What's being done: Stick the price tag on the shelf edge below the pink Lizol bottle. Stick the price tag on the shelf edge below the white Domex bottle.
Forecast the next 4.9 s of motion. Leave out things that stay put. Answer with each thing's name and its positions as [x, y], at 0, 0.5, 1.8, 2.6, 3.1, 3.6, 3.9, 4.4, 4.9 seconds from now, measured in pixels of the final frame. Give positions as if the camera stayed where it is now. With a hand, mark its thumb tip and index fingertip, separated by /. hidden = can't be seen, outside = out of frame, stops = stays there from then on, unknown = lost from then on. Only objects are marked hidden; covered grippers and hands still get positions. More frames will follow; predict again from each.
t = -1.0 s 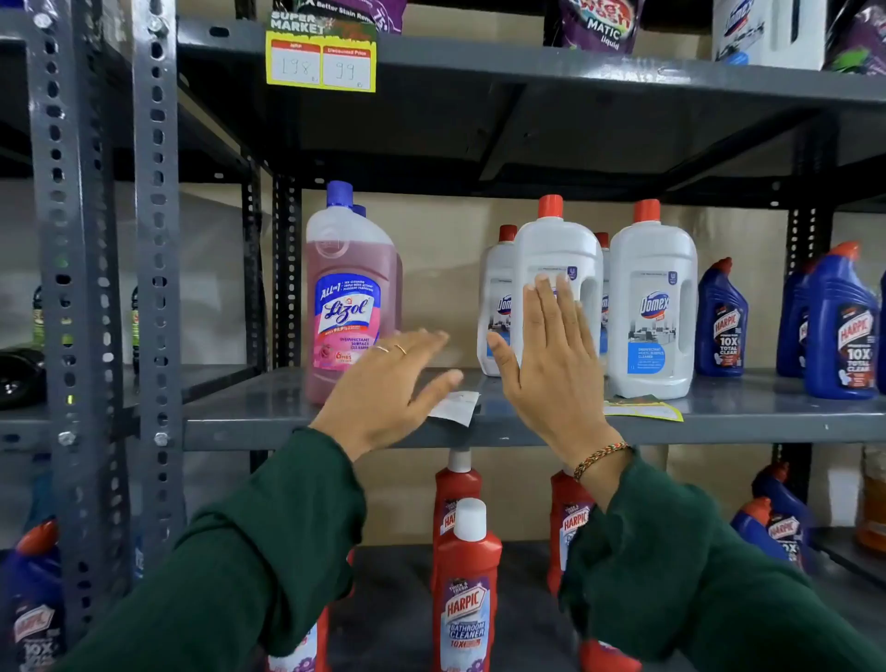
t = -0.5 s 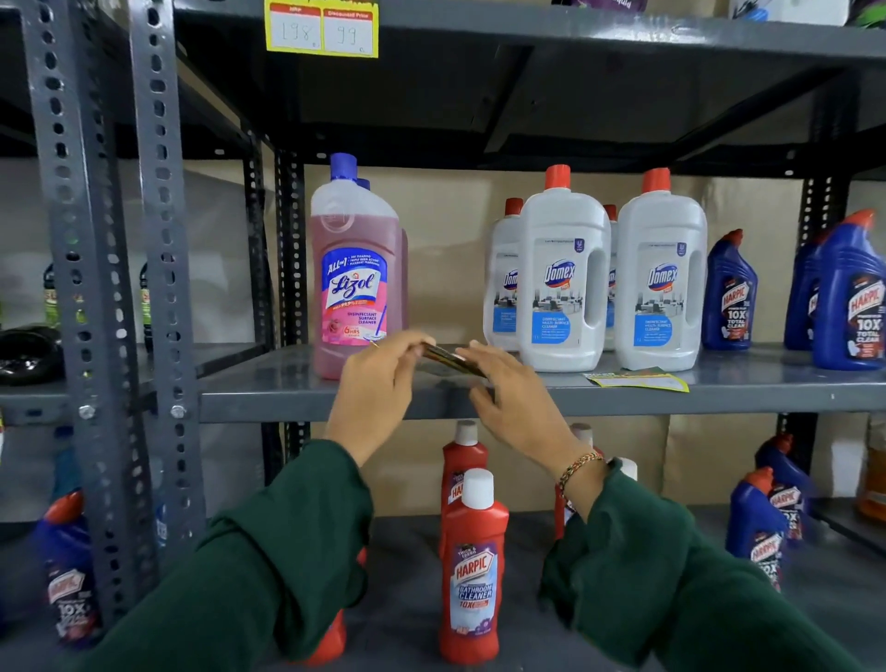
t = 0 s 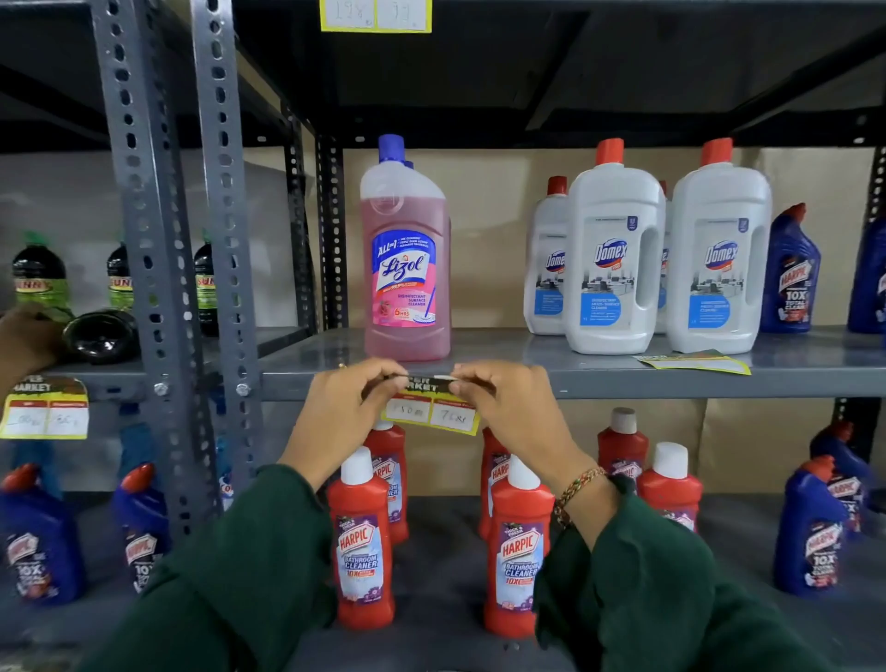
yellow price tag marked 150/75: [431, 405] [417, 431] [422, 410] [415, 407] stops
yellow price tag marked 200/160: [695, 363] [695, 363] [695, 363] [695, 363] [669, 362] [699, 350] [709, 413] [699, 407] [696, 401]
left hand: [400, 379]/[408, 378] [386, 398]/[388, 401] [413, 372]/[406, 360] [353, 375]/[386, 345] [614, 348]/[611, 349] [680, 347]/[661, 310] [673, 384]/[670, 392] [669, 378]/[667, 393] [669, 368]/[654, 361]
right hand: [455, 385]/[452, 378] [438, 404]/[445, 399] [433, 376]/[466, 369] [474, 372]/[469, 366] [702, 347]/[711, 347] [716, 345]/[703, 318] [727, 389]/[717, 382] [707, 382]/[715, 384] [704, 376]/[716, 351]

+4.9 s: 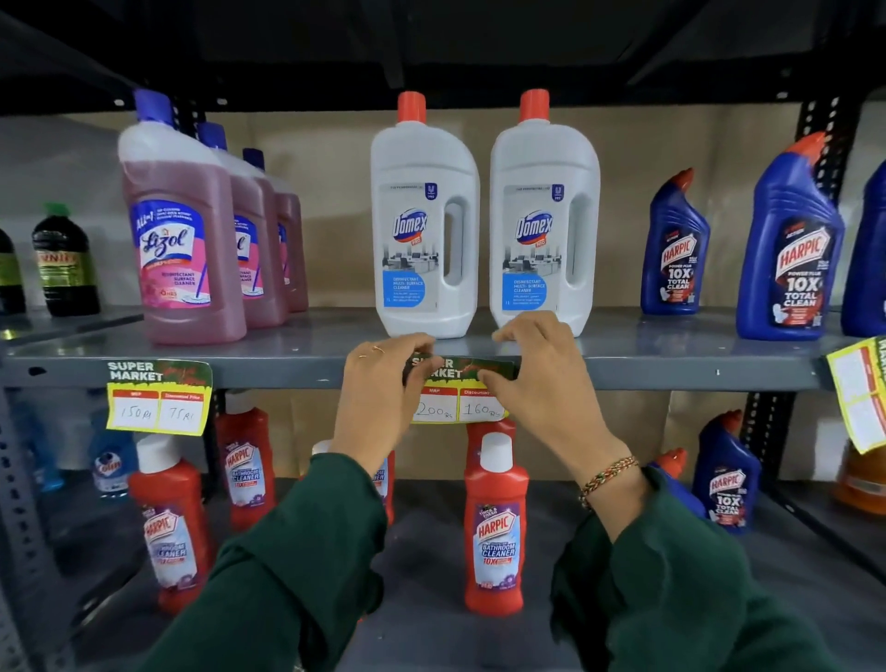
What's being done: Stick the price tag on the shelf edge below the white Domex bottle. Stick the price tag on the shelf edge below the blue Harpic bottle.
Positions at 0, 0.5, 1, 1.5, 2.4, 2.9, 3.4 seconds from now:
yellow price tag marked 200/160: [460, 392] [463, 393] [514, 396] stops
yellow price tag marked 120: [862, 392] [862, 392] [862, 392] [851, 390] [869, 409] [858, 396] [862, 396]
left hand: [441, 356]/[433, 348] [422, 352]/[430, 336] [506, 338]/[512, 303] [797, 372]/[757, 358] [864, 381]/[829, 390] [843, 360]/[833, 370] [874, 351]/[824, 346]
right hand: [474, 364]/[499, 337] [488, 356]/[492, 348] [614, 324]/[595, 307] outside outside outside outside

